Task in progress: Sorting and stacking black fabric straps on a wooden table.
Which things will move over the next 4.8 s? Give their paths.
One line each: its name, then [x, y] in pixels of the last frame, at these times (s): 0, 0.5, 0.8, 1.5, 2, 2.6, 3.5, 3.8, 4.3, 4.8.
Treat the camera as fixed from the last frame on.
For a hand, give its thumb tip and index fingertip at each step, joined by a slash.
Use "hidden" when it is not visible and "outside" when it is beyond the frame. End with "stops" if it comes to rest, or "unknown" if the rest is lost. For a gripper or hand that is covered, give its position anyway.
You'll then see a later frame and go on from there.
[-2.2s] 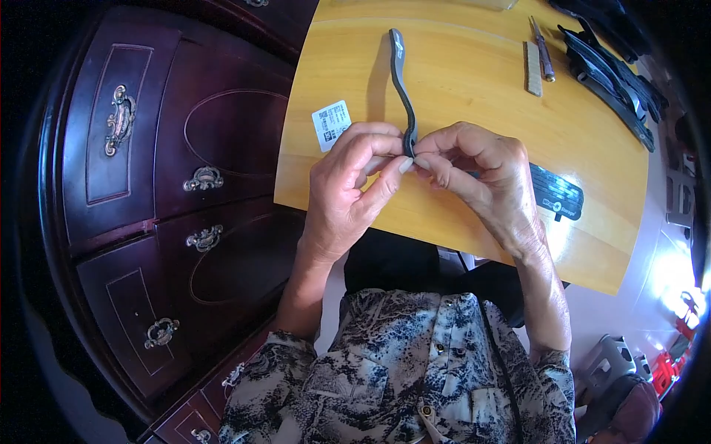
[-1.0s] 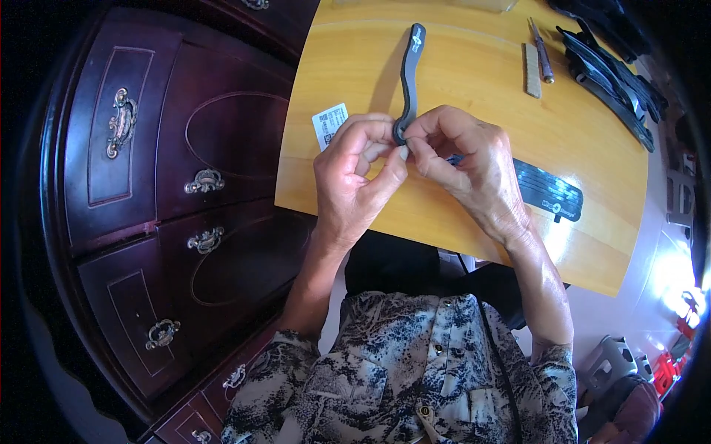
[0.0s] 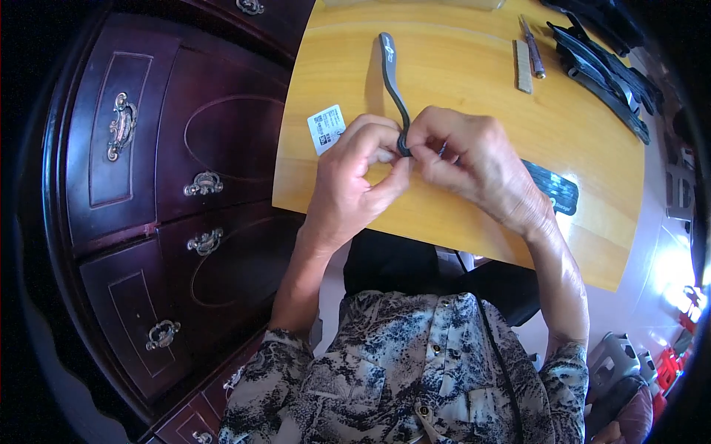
thin bundle of black fabric straps: [393, 94] [401, 90] [404, 91] [418, 85] [412, 79] [388, 84] [412, 76] [462, 126] [398, 153] [393, 81]
black fabric strap with white logo: hidden hidden hidden hidden hidden hidden [422, 95] [491, 45] outside [611, 135]
left hand: [404, 160]/[403, 143] [403, 159]/[397, 147] [398, 159]/[398, 143] [401, 145]/[397, 138] [391, 142]/[393, 134] [394, 133]/[396, 131] [408, 121]/[433, 129] [430, 214]/[432, 225] [369, 240]/[383, 238] [362, 132]/[356, 126]
right hand: [418, 156]/[430, 146] [413, 160]/[420, 153] [407, 161]/[418, 155] [409, 153]/[422, 154] [401, 149]/[419, 135] [424, 107]/[433, 107] [430, 96]/[422, 92] outside unknown

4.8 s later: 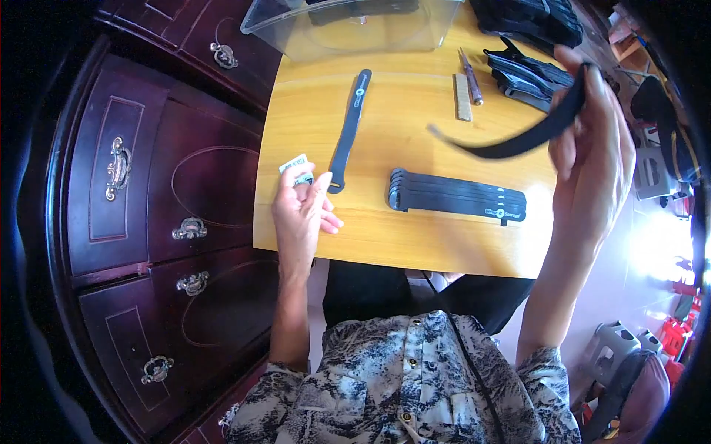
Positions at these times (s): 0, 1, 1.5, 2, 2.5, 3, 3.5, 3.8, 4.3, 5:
black fabric strap with white logo: [530, 139] [428, 243] [447, 241] [453, 223] [456, 216] stops
left hand: [326, 175]/[322, 171] [408, 248]/[413, 233] [389, 235]/[394, 227] [382, 217]/[389, 212] [389, 210]/[388, 209] [390, 208]/[388, 205] [391, 208]/[387, 209] stops
right hand: [600, 83]/[560, 52] [441, 255]/[449, 254] [479, 251]/[484, 244] [523, 230]/[516, 233] [531, 226]/[529, 232] [534, 227]/[535, 235] stops

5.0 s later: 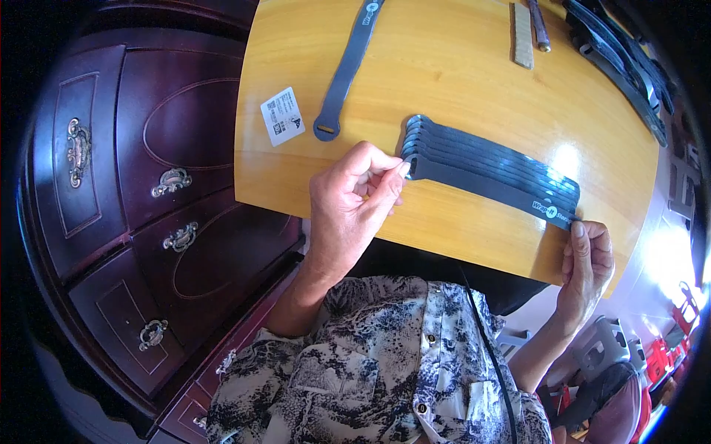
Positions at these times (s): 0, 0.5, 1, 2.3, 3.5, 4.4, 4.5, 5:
black fabric strap with white logo: [491, 190] [491, 188] [491, 189] [492, 190] [490, 191] [496, 188] [496, 188] [472, 182]
left hand: [405, 168]/[399, 173] [403, 168]/[396, 172] [407, 166]/[398, 172] [397, 162]/[389, 166] [396, 163]/[385, 172] [395, 167]/[388, 170] [404, 170]/[398, 166] [452, 177]/[448, 165]
right hand: [581, 223]/[576, 230] [580, 222]/[576, 230] [580, 221]/[576, 229] [567, 221]/[567, 228] [565, 216]/[564, 227] [585, 227]/[585, 233] [567, 230]/[565, 235] [494, 175]/[501, 189]

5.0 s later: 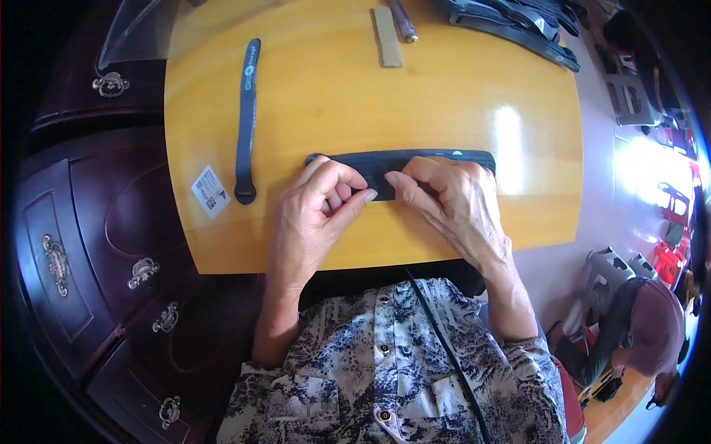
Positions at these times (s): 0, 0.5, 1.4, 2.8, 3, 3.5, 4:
thin bundle of black fabric straps: [247, 120] [247, 120] [247, 120] [245, 126] [241, 130] [262, 132] [276, 133]
black fabric strap with white logo: [384, 192] [407, 190] [425, 179] stops
left hand: [365, 194]/[354, 187] [365, 200]/[358, 196] [391, 186]/[387, 124] [262, 194]/[238, 182] [258, 198]/[241, 182] [273, 212]/[268, 195] [290, 213]/[285, 203]
right hand: [399, 179]/[414, 187] [471, 157]/[477, 187] [422, 167]/[417, 116] [281, 217]/[276, 201] [262, 211]/[258, 196] [293, 208]/[291, 195] [314, 211]/[310, 195]

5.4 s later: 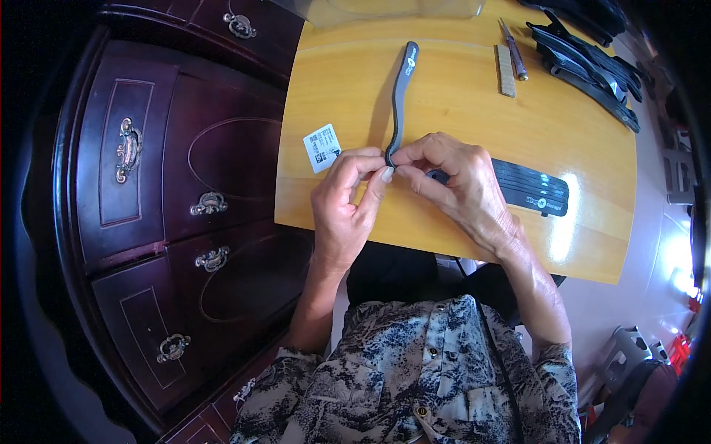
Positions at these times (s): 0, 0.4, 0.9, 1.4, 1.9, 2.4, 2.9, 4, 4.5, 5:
thin bundle of black fabric straps: [398, 105] [388, 104] [395, 114] [395, 112] [394, 114] [398, 114] [397, 108] [388, 102] [393, 109] [386, 117]
left hand: [385, 173]/[383, 165] [391, 171]/[386, 157] [393, 181]/[389, 170] [394, 182]/[387, 172] [387, 181]/[382, 171] [386, 178]/[383, 168] [387, 167]/[383, 164] [387, 162]/[385, 159] [378, 160]/[382, 154] [415, 149]/[423, 163]
right hand: [407, 174]/[404, 158] [409, 166]/[408, 158] [408, 177]/[413, 171] [409, 180]/[413, 175] [397, 182]/[407, 177] [390, 176]/[406, 175] [395, 176]/[409, 173] [401, 162]/[411, 155] [391, 177]/[400, 133] [425, 151]/[417, 139]

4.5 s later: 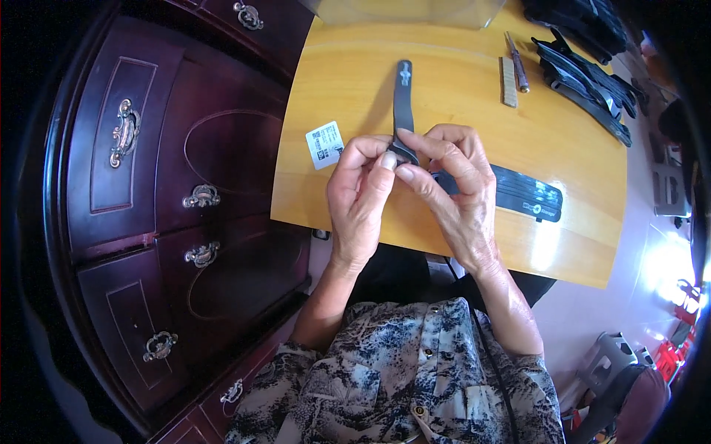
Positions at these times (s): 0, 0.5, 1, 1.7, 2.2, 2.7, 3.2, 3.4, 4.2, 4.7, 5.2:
thin bundle of black fabric straps: [403, 111] [397, 118] [447, 158] [398, 158] [385, 116] stops
black fabric strap with white logo: hidden [428, 141] [455, 78] [508, 52] [554, 34] [500, 238] [456, 224] [470, 232] [486, 219] [493, 213] [492, 211]
left hand: [388, 159]/[391, 154] [427, 151]/[431, 165] [435, 243]/[433, 253] [355, 240]/[371, 245] [352, 163]/[363, 187] [474, 201]/[484, 174] [416, 204]/[421, 189] [424, 210]/[429, 204] [415, 209]/[420, 197] [425, 200]/[423, 193] [424, 194]/[419, 196]
right hand: [399, 176]/[411, 134] [435, 153]/[427, 142] [466, 18]/[463, 25] unknown

